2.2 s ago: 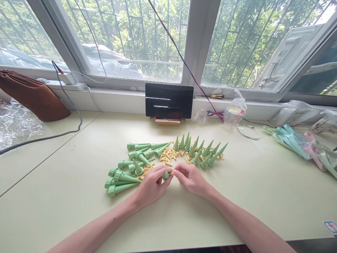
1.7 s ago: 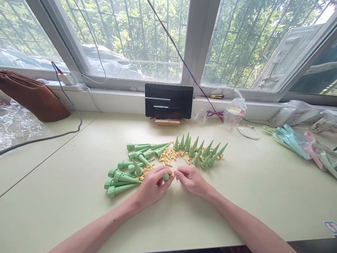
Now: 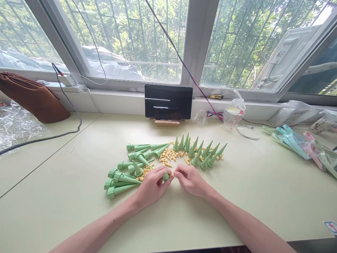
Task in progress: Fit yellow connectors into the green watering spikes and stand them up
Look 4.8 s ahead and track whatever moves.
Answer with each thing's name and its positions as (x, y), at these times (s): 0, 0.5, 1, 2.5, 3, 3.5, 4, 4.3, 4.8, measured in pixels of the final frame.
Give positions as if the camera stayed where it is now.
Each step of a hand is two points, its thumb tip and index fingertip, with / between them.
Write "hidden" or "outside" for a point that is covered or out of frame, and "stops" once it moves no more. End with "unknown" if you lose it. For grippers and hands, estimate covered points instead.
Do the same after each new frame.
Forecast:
right hand: (174, 172)/(179, 180) (173, 172)/(173, 175) (174, 172)/(174, 177) (174, 174)/(175, 178) (175, 174)/(178, 180) (175, 174)/(182, 181) (174, 173)/(183, 181) (175, 172)/(183, 180) (174, 174)/(177, 181)

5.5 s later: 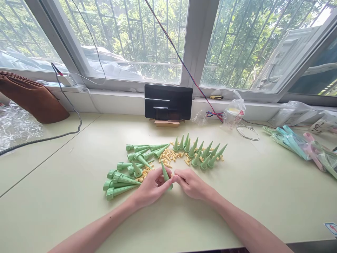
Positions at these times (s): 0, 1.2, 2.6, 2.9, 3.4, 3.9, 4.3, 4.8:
green watering spike: (166, 175) (165, 175) (165, 174) (165, 170) (166, 171) (169, 174) (172, 175) (185, 169)
left hand: (175, 179)/(171, 180) (172, 178)/(171, 177) (171, 178)/(171, 178) (170, 172)/(169, 170) (168, 170)/(168, 168) (172, 176)/(169, 183) (173, 179)/(174, 183) (171, 177)/(175, 174)
right hand: (174, 176)/(183, 183) (173, 175)/(182, 182) (175, 176)/(176, 179) (174, 172)/(174, 175) (175, 171)/(174, 172) (172, 177)/(171, 175) (173, 177)/(173, 176) (187, 164)/(189, 172)

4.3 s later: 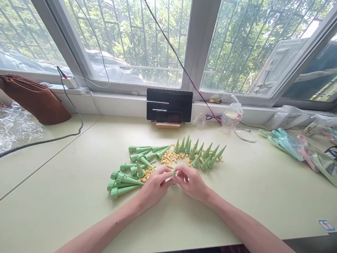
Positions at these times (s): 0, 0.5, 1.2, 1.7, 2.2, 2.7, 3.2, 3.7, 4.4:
green watering spike: (174, 175) (187, 169) (194, 164) (196, 164) (201, 162) stops
left hand: (174, 179)/(176, 183) (173, 177)/(177, 174) (173, 177)/(176, 177) (173, 178)/(176, 178) (174, 178)/(177, 178) (174, 177)/(176, 179) (175, 180)/(174, 189) (166, 168)/(170, 161) (168, 168)/(168, 161)
right hand: (175, 177)/(175, 176) (188, 165)/(191, 172) (194, 157)/(194, 164) (198, 155)/(197, 156) (182, 167)/(186, 176) (185, 167)/(187, 171) (182, 167)/(181, 170) (179, 171)/(178, 174) (179, 172)/(179, 176)

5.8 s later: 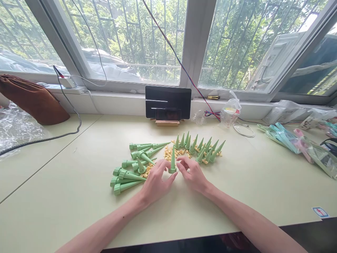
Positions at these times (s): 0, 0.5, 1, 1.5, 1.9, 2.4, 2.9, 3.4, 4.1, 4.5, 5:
green watering spike: (173, 162) (174, 161) (173, 168) stops
left hand: (174, 171)/(170, 171) (174, 171)/(172, 164) (172, 170)/(174, 164) (173, 170)/(175, 163) (173, 167)/(173, 166) (173, 167)/(172, 167) (173, 169)/(170, 172) stops
right hand: (178, 164)/(176, 163) (176, 166)/(174, 168) (176, 169)/(172, 167) (175, 171)/(170, 167) (175, 172)/(171, 168) (179, 166)/(176, 163) (183, 164)/(180, 159) (181, 166)/(179, 154) stops

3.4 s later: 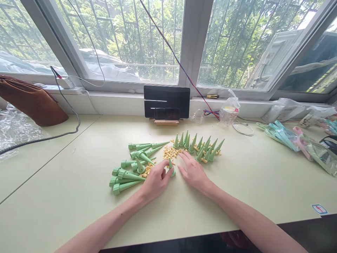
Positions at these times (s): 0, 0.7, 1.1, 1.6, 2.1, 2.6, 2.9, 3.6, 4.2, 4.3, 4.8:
right hand: (180, 165)/(178, 153) (180, 165)/(179, 153) (180, 166)/(178, 154) (180, 166)/(179, 154) (182, 165)/(181, 153) (185, 162)/(183, 152) (186, 163)/(182, 156) (185, 164)/(184, 156) (183, 165)/(183, 161) (182, 165)/(182, 162) (182, 167)/(181, 167)

